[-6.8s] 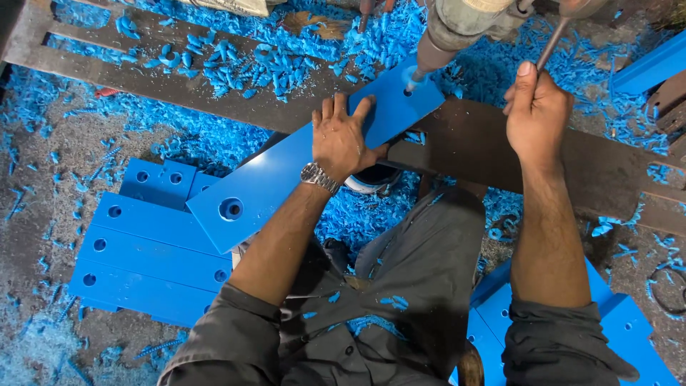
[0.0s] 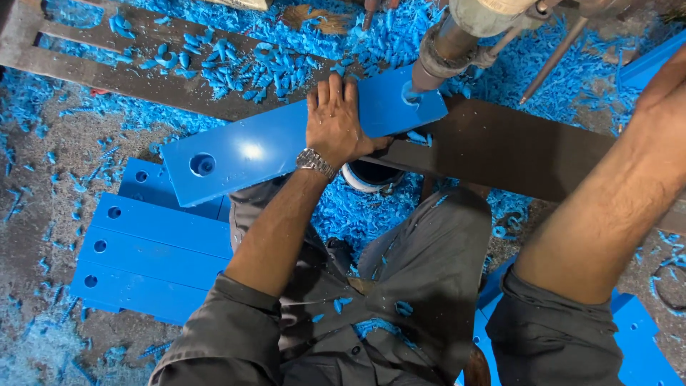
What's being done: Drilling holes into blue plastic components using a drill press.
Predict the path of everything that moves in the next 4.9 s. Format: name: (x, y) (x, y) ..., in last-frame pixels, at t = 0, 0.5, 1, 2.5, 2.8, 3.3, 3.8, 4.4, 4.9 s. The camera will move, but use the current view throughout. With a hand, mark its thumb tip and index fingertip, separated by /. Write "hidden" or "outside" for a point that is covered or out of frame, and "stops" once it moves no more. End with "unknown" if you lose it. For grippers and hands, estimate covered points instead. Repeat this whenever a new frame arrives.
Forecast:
drill press feed handle: hidden hidden (550, 59) (557, 47) (556, 44) (554, 37) (552, 36) stops

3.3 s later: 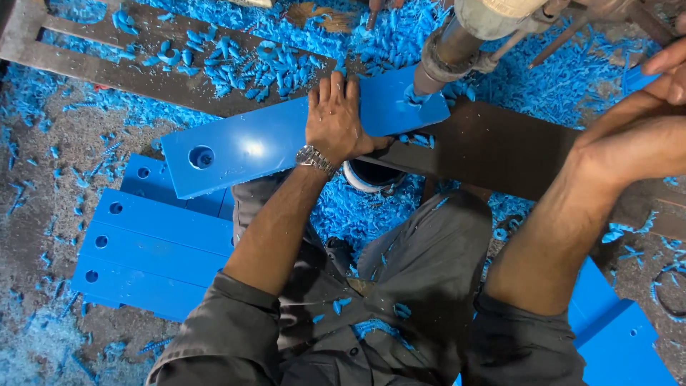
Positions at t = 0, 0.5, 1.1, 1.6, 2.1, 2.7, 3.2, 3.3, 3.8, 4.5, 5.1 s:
blue plastic plate with two holes: (307, 131) (306, 134) (309, 132) (306, 132) (305, 134) (308, 138) (308, 142) (312, 142) (290, 183) (325, 268) (327, 277)
drill press feed handle: (561, 38) (558, 35) (558, 35) (558, 30) (557, 30) (550, 45) (569, 114) (645, 66) (583, 117) (531, 155) (531, 155)
left hand: (387, 146)/(350, 79) (386, 147)/(349, 79) (387, 146)/(350, 79) (385, 147)/(348, 79) (386, 149)/(350, 81) (387, 146)/(350, 81) (389, 151)/(351, 86) (392, 154)/(353, 90) (371, 181)/(333, 121) (392, 294)/(391, 225) (408, 302)/(400, 233)
right hand: outside/(664, 84) outside/(668, 87) outside/(658, 99) outside/(650, 107) (680, 110)/(644, 120) (672, 94)/(646, 86) outside (586, 39)/(551, 44) (536, 145)/(513, 166) (465, 261)/(468, 252) (448, 286)/(454, 274)

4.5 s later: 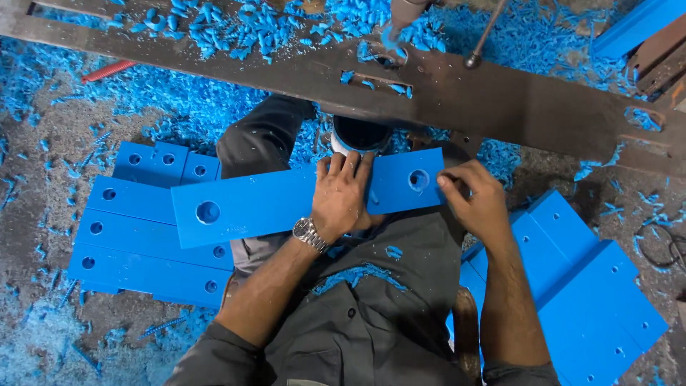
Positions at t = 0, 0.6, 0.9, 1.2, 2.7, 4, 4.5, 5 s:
blue plastic plate with two holes: (311, 197) (314, 207) (314, 207) (316, 208) stops
left hand: (376, 220)/(370, 151) (391, 226)/(380, 158) (388, 228)/(379, 160) (388, 228)/(381, 163) (394, 203)/(380, 163) (382, 201)/(368, 172) (379, 202)/(363, 171) (384, 201)/(369, 164)
right hand: (441, 180)/(445, 173) (427, 208)/(432, 196) (425, 206)/(434, 202) (425, 207)/(438, 198) (436, 205)/(444, 200) (320, 121)/(339, 81) (304, 119)/(318, 82) (337, 107)/(357, 81)

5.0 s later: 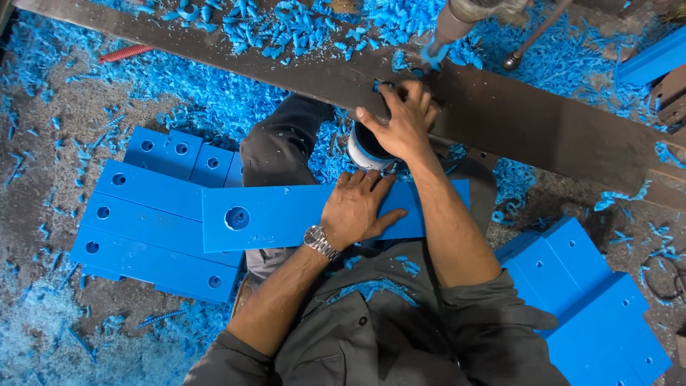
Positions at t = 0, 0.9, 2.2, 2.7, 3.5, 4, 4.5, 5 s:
blue plastic plate with two holes: (338, 214) (339, 212) (340, 214) (343, 218) (249, 261) (27, 282) (117, 210) (125, 190)
left hand: (402, 214)/(389, 176) (402, 213)/(389, 175) outside outside (332, 365)/(317, 329) (169, 229)/(171, 219) (165, 180)/(166, 209) (186, 170)/(165, 203)
right hand: (361, 114)/(382, 90) (366, 109)/(379, 88) (363, 196)/(370, 180) (359, 190)/(370, 179) (358, 205)/(364, 194) (183, 209)/(203, 200) (177, 217)/(181, 204) (151, 230)/(159, 226)

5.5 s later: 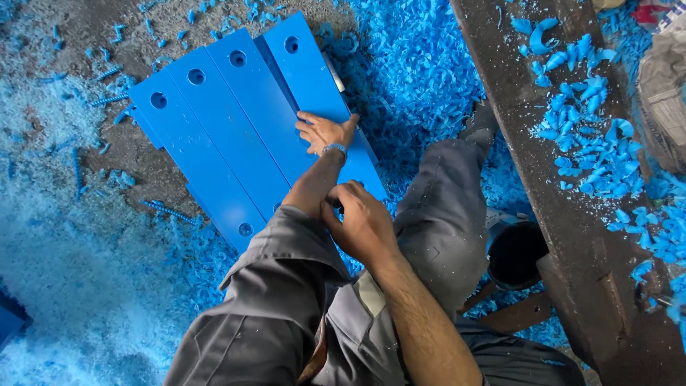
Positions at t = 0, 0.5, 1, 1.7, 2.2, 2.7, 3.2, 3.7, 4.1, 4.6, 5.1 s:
blue plastic plate with two holes: (325, 116) (319, 144) (317, 119) (315, 104) (311, 102) (322, 115) (364, 114) stops
left hand: (355, 120)/(294, 115) (356, 140)/(295, 138) (347, 124)/(305, 103) (366, 191)/(372, 155) (352, 179)/(353, 163) (381, 182)/(373, 169) (431, 178)/(417, 170) outside outside outside outside
right hand: (325, 207)/(332, 203) (324, 202)/(335, 200) (326, 200)/(333, 196) (315, 217)/(327, 214) (323, 220)/(335, 215) (328, 225)/(340, 222) (417, 282)/(422, 268) outside outside outside outside

